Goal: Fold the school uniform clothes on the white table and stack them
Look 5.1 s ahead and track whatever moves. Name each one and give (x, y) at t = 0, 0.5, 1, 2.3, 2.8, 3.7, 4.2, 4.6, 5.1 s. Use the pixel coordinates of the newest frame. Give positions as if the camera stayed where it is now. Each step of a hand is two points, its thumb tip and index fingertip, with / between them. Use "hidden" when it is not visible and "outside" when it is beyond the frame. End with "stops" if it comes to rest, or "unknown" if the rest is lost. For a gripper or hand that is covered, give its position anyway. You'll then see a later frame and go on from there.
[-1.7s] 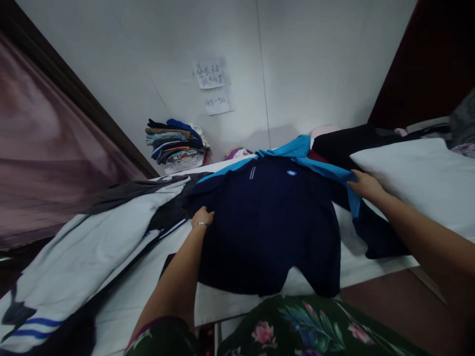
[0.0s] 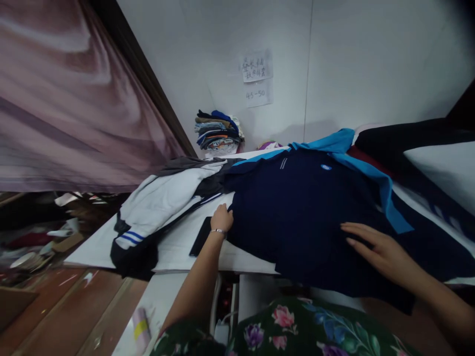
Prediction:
navy and light blue school jacket: (308, 218) (304, 216) (304, 220) (297, 223) (297, 223) (297, 223) (297, 223) (298, 220) (287, 214)
left hand: (231, 211)/(228, 207) (226, 212)/(222, 213) (221, 218)/(221, 217) (250, 173)/(249, 167) (294, 199)/(295, 187) (300, 212)/(303, 200) (300, 212)/(302, 200) (322, 207)/(322, 199) (355, 194)/(357, 200)
right hand: (350, 242)/(340, 230) (308, 249)/(303, 231) (309, 224)/(303, 209) (330, 179)/(339, 174) (339, 189)/(339, 180) (409, 263)/(405, 246) (445, 274)/(426, 258) outside (354, 223)/(343, 213)

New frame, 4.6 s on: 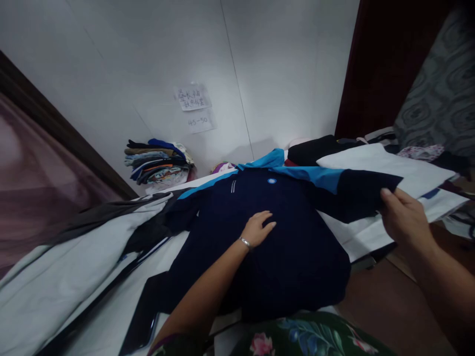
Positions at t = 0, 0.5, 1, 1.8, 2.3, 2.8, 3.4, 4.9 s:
navy and light blue school jacket: (263, 237) (253, 234) (258, 239) (239, 232) (243, 233) (238, 231) stops
left hand: (275, 223)/(274, 215) (291, 208)/(296, 212) (265, 179)/(261, 176) (199, 152)/(199, 151) (198, 185)/(201, 189) (249, 235)/(247, 238) (262, 279)/(256, 261) (253, 267)/(245, 255)
right hand: (378, 192)/(377, 200) (298, 236)/(288, 228) (330, 237)/(332, 223) (249, 257)/(238, 240) (239, 280)/(227, 267) (256, 300)/(242, 273) (297, 294)/(279, 275) (308, 308)/(310, 318)

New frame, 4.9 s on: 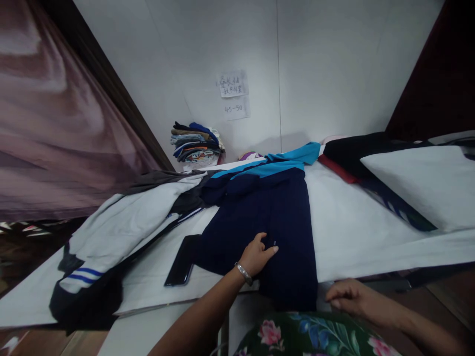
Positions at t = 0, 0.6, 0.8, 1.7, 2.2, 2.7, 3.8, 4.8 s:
left hand: (275, 248)/(267, 236) (274, 249)/(268, 251) (271, 246)/(261, 248) (264, 257)/(260, 233) (258, 248)/(257, 233) (281, 262)/(272, 237) (218, 163)/(220, 160) (264, 254)/(277, 234)
right hand: (328, 298)/(327, 308) (280, 185)/(278, 180) (278, 179)/(278, 178) (284, 202)/(285, 194) (276, 218)/(276, 204) (278, 207)/(277, 196) (280, 206)/(281, 197) (297, 172)/(295, 168)

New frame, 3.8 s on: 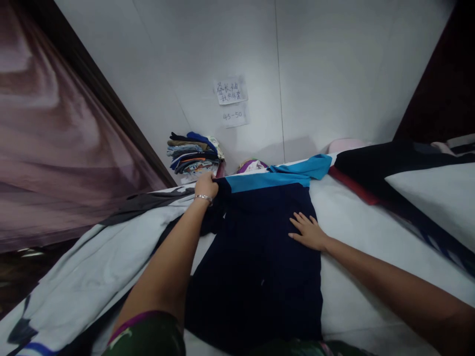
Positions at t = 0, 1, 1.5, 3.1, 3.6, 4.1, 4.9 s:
navy and light blue school jacket: (260, 247) (261, 246) (262, 245) (297, 241) (308, 265) (305, 258) (289, 241)
left hand: (213, 185)/(216, 181) (272, 314)/(288, 281) (290, 315)/(283, 278) (240, 328)/(250, 322) (235, 325)/(240, 295) (222, 262)/(216, 258) (218, 217)/(216, 210)
right hand: (289, 234)/(289, 220) (307, 189)/(304, 184) unknown

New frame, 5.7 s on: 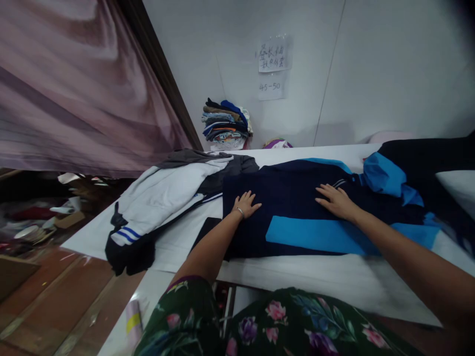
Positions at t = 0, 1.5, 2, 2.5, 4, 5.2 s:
navy and light blue school jacket: (308, 206) (306, 210) (305, 210) (304, 209) (302, 210) (291, 212)
left hand: (260, 202)/(256, 195) (227, 248)/(216, 248) (214, 251)/(217, 244) (218, 243)/(213, 245) (243, 221)/(244, 213) (229, 210)/(225, 213)
right hand: (317, 200)/(314, 191) (328, 256)/(320, 233) (301, 255)/(290, 239) (305, 256)/(291, 246) (301, 265)/(291, 244) (406, 204)/(413, 195)

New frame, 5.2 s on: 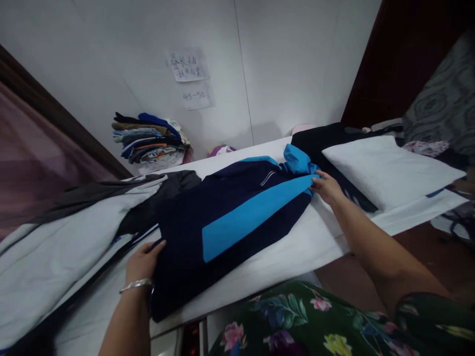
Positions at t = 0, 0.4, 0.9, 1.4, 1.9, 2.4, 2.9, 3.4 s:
navy and light blue school jacket: (234, 218) (237, 218) (235, 214) (243, 217) (247, 210) stops
left hand: (167, 242)/(164, 247) (175, 245)/(167, 243) (222, 277)/(222, 255) (210, 274)/(223, 262) (221, 266)/(221, 250) (226, 258)/(223, 240) (233, 245)/(226, 229) (232, 243)/(225, 229)
right hand: (312, 179)/(314, 172) (310, 189)/(317, 178) (315, 180)/(321, 175) (331, 192)/(335, 192) (299, 211)/(293, 193) (282, 233)/(272, 217) (270, 240)/(259, 225) (260, 241)/(250, 225)

